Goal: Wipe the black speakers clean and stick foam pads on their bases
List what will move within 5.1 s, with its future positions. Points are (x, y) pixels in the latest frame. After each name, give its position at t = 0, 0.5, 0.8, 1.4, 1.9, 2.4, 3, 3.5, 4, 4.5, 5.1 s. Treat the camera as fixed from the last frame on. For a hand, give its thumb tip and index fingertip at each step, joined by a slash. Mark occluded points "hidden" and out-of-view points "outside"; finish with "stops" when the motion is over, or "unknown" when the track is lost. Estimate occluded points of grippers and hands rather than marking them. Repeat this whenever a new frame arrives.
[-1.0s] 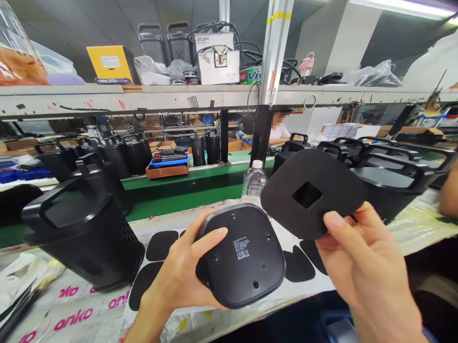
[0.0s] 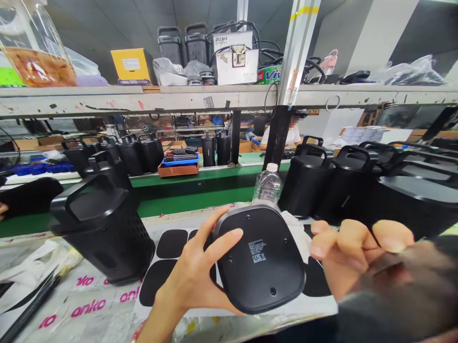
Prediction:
black speaker with handle: (259, 257) (241, 206) (236, 195) (229, 189) (229, 190) stops
black foam pad with square cutout: (401, 300) (327, 185) (309, 149) (286, 152) (282, 153) (285, 155) (286, 159) (288, 159) (290, 162) (278, 152) (289, 151)
left hand: (251, 302)/(240, 233) (237, 236)/(223, 198) (234, 219)/(218, 184) (231, 202)/(207, 168) (230, 200)/(210, 171) (229, 203)/(212, 174) (231, 206)/(206, 172) (233, 208)/(216, 175) (232, 208)/(212, 178) (234, 211)/(214, 179) (235, 213)/(212, 179)
right hand: (414, 271)/(377, 259) (311, 169)/(305, 178) (296, 144)/(291, 151) (275, 149)/(272, 155) (275, 151)/(271, 156) (276, 150)/(271, 156) (275, 152)/(272, 158) (275, 153)/(273, 158) (277, 151)/(274, 157) (283, 152)/(279, 156) (289, 149)/(277, 155)

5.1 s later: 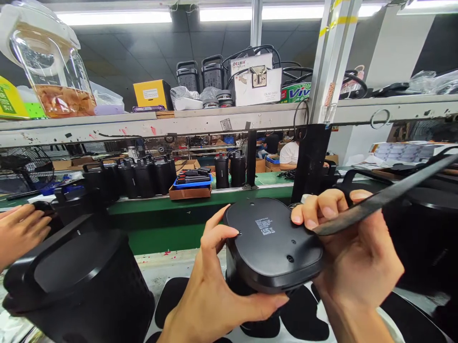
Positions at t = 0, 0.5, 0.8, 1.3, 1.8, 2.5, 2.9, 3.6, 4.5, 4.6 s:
black speaker with handle: (270, 257) (271, 259) (271, 260) (284, 281) (289, 286) (290, 284) (286, 284) (279, 279) (286, 277) (286, 277)
black foam pad with square cutout: (379, 200) (366, 196) (328, 220) (301, 249) (305, 258) (303, 259) (304, 256) (328, 237) (303, 254) (302, 254)
left hand: (274, 292)/(236, 233) (274, 293)/(238, 236) (279, 301)/(228, 210) (297, 317)/(239, 248) (304, 329)/(254, 260) (302, 331)/(263, 260) (297, 323)/(244, 249) (297, 325)/(234, 237) (292, 321)/(236, 237) (292, 321)/(236, 238)
right hand: (373, 195)/(352, 205) (365, 195)/(345, 208) (337, 194)/(332, 211) (300, 219)/(320, 217) (306, 228)/(328, 226) (300, 221)/(323, 228) (302, 217)/(323, 225) (323, 210)/(341, 207) (306, 223)/(324, 224) (304, 221)/(323, 223)

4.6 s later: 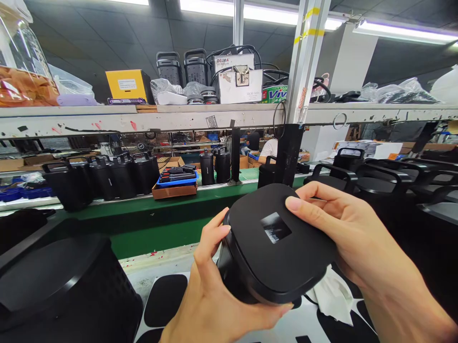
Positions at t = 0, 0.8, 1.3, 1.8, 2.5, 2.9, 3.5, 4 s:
black foam pad with square cutout: (281, 236) (280, 240) (282, 244) (283, 246) (283, 246) (282, 246) (284, 249) (277, 252)
left hand: (273, 293)/(225, 228) (277, 295)/(230, 230) (280, 300)/(237, 235) (280, 298)/(249, 235) (277, 295)/(257, 248) (277, 296)/(249, 233) (279, 299)/(240, 229) (270, 292)/(251, 237)
right hand: (282, 209)/(297, 209) (279, 212)/(298, 213) (277, 211)/(299, 217) (279, 215)/(298, 220) (278, 215)/(297, 217) (277, 215)/(299, 218) (282, 213)/(302, 224) unknown

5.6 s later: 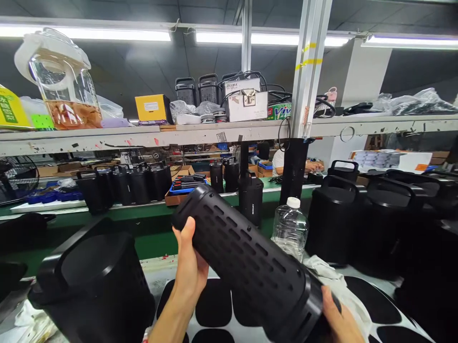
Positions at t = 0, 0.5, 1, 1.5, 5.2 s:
black speaker with handle: (250, 267) (286, 277) (269, 277) (279, 279) hidden
black speaker with handle: (250, 200) (250, 200) (250, 200) (250, 200) (213, 212)
left hand: (190, 215)/(196, 213) (191, 212)/(215, 220) (203, 214)/(214, 216) (213, 224)/(222, 242) (189, 218)/(172, 193)

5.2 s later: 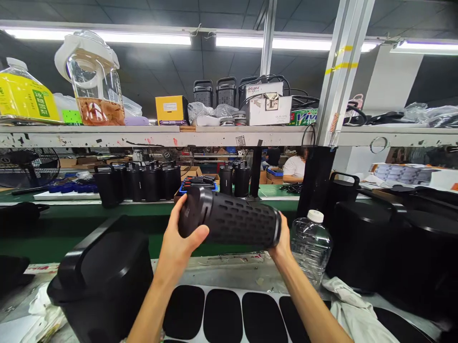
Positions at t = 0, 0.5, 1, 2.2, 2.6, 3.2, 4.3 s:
black speaker with handle: (230, 220) (233, 234) (236, 249) (229, 257) (224, 253) (293, 321) (296, 321)
left hand: (211, 227)/(189, 197) (237, 253)/(189, 201) (247, 260)/(224, 217) (243, 280)/(213, 231) (238, 271)/(210, 229) outside/(276, 267) outside/(249, 234)

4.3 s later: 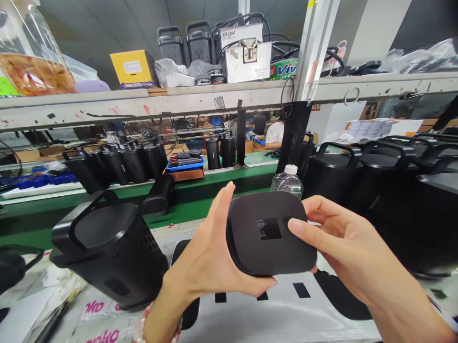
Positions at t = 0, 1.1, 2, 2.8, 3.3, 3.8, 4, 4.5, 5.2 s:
black speaker with handle: (265, 236) (266, 237) (266, 237) (267, 238) (267, 237) (266, 239) (263, 237) (221, 207) (252, 227)
black foam pad with square cutout: hidden (257, 232) hidden hidden hidden hidden (270, 229) (220, 195) hidden
left hand: (261, 276)/(226, 181) (265, 281)/(230, 181) (268, 281)/(232, 182) (268, 281)/(229, 182) (266, 280)/(231, 182) (265, 279)/(237, 186) (261, 276)/(237, 191) (226, 219)/(199, 180) (190, 221)/(206, 223)
right hand: (289, 223)/(296, 222) (283, 228)/(292, 221) (281, 232)/(295, 222) (278, 230)/(291, 225) (277, 224)/(287, 225) (273, 220)/(290, 227) (289, 210)/(318, 215) (289, 207)/(281, 195) (318, 202)/(319, 221)

